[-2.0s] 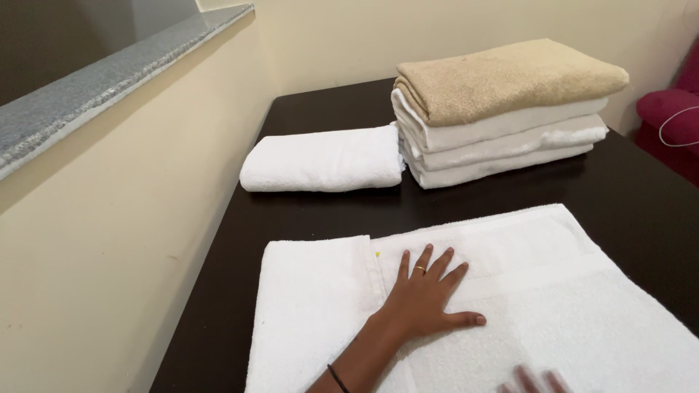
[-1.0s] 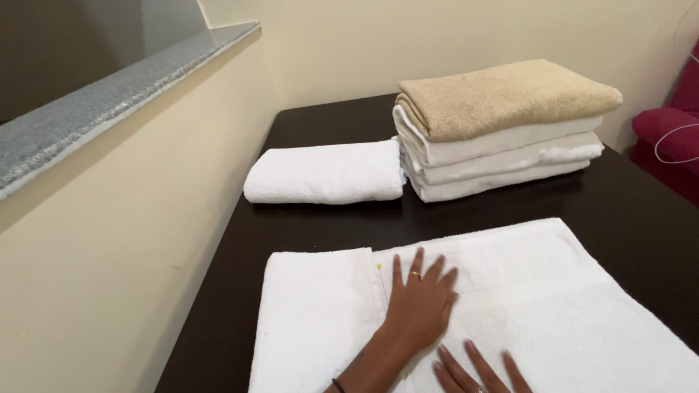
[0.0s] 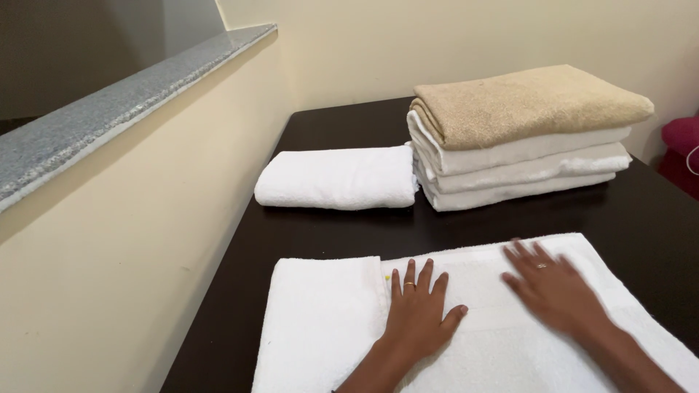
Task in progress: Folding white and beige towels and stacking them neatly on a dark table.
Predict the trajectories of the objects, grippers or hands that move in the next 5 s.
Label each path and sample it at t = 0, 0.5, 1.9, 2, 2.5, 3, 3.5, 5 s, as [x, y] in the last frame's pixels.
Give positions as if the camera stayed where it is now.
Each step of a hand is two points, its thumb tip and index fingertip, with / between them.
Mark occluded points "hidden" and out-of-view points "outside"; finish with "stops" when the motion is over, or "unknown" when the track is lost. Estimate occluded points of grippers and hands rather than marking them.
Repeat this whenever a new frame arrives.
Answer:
large white towel: [459, 325] [461, 326] [466, 330] [468, 331] [468, 333] [472, 334] [471, 345] [509, 389]
left hand: [462, 310]/[441, 275] [463, 311]/[441, 277] [468, 309]/[447, 273] [467, 308]/[447, 274] [468, 308]/[448, 274] [469, 307]/[449, 274] [467, 306]/[449, 272] [419, 274]/[407, 274]
right hand: [506, 278]/[507, 250] [541, 271]/[556, 242] [484, 365]/[482, 312] outside/[456, 345] outside/[505, 371] [626, 391]/[640, 342] outside/[556, 369] outside

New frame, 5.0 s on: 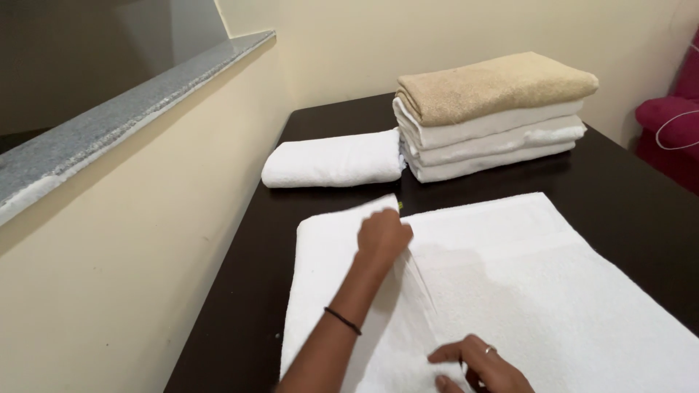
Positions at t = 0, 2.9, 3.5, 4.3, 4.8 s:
large white towel: [470, 306] [483, 310] [475, 297] [473, 294] [474, 287]
left hand: [401, 227]/[393, 229] [471, 254]/[463, 233] [435, 264]/[426, 247] [427, 259]/[426, 245] [426, 261]/[426, 246]

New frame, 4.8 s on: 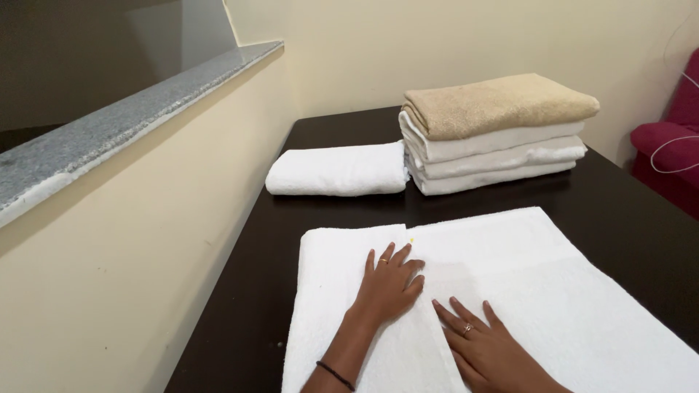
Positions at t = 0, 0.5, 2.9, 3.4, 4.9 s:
large white towel: [467, 310] [466, 311] [490, 307] [508, 328] [496, 328]
left hand: [420, 281]/[420, 265] [420, 281]/[420, 267] [451, 242]/[417, 203] [392, 293]/[372, 313] [385, 310]/[346, 297]
right hand: [447, 341]/[436, 309] [538, 287]/[543, 264] [615, 387]/[625, 367] [629, 318]/[660, 327] [594, 318]/[624, 291]

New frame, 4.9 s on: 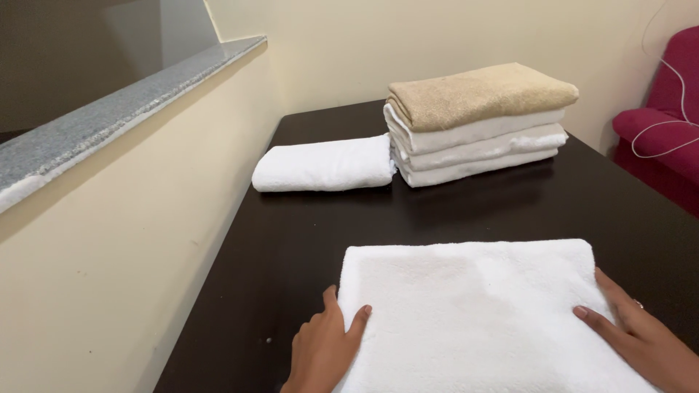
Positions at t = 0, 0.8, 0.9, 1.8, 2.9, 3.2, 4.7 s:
large white towel: [481, 322] [481, 319] [481, 319] [483, 320] [470, 323] [481, 325] [475, 268]
left hand: [368, 310]/[330, 298] [474, 374]/[452, 322] [474, 374]/[452, 322] [349, 293]/[322, 284] [413, 277]/[401, 247] [357, 284]/[353, 259] [327, 235]/[330, 246]
right hand: [577, 308]/[605, 280] [469, 353]/[465, 308] [470, 356]/[466, 309] [468, 354]/[468, 310] [508, 277]/[507, 246] [559, 273]/[560, 243] [606, 216]/[607, 230]

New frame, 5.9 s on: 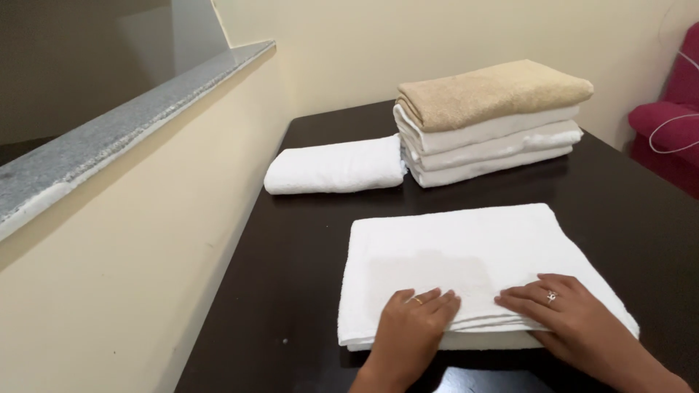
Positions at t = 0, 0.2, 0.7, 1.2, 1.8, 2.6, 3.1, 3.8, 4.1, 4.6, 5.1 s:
large white towel: [472, 273] [476, 273] [471, 273] [473, 275] [475, 277] [478, 290] [485, 289] [490, 306] stops
left hand: [446, 315]/[457, 300] [423, 300]/[437, 295] [399, 331]/[413, 309] [374, 330]/[319, 305] [351, 330]/[333, 299] [311, 336]/[336, 329] [373, 267]/[363, 275] [415, 299]/[417, 283] [362, 266]/[367, 265] [231, 296]/[213, 295] [367, 275]/[361, 245]
right hand: [533, 334]/[499, 297] [570, 318]/[530, 276] [604, 329]/[545, 279] [628, 324]/[574, 278] [621, 318]/[593, 280] [646, 318]/[621, 290] [562, 258]/[584, 260] [578, 262]/[589, 267] stops

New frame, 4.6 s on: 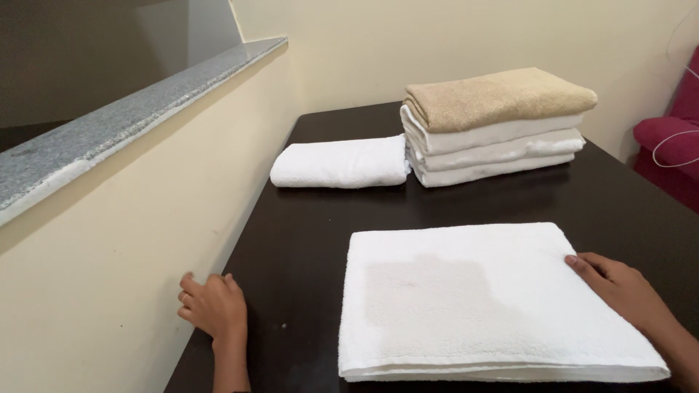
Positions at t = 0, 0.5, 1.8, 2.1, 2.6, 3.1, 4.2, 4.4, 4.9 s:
large white towel: [481, 298] [484, 301] [481, 298] [482, 300] [475, 299] [478, 299] [464, 275] stops
left hand: [230, 279]/[213, 277] [366, 263]/[361, 234] [420, 264]/[400, 241] [419, 264]/[400, 242] [327, 288]/[352, 254] [363, 304]/[357, 250] [368, 268]/[347, 276] [361, 268]/[351, 283] [379, 276]/[367, 252]
right hand: [570, 263]/[580, 266] [573, 263]/[583, 270] [434, 267]/[438, 245] [513, 253]/[513, 237] [593, 281]/[582, 259] [584, 312]/[582, 253] [572, 268]/[593, 267] [587, 262]/[592, 269] [563, 270]/[579, 242]

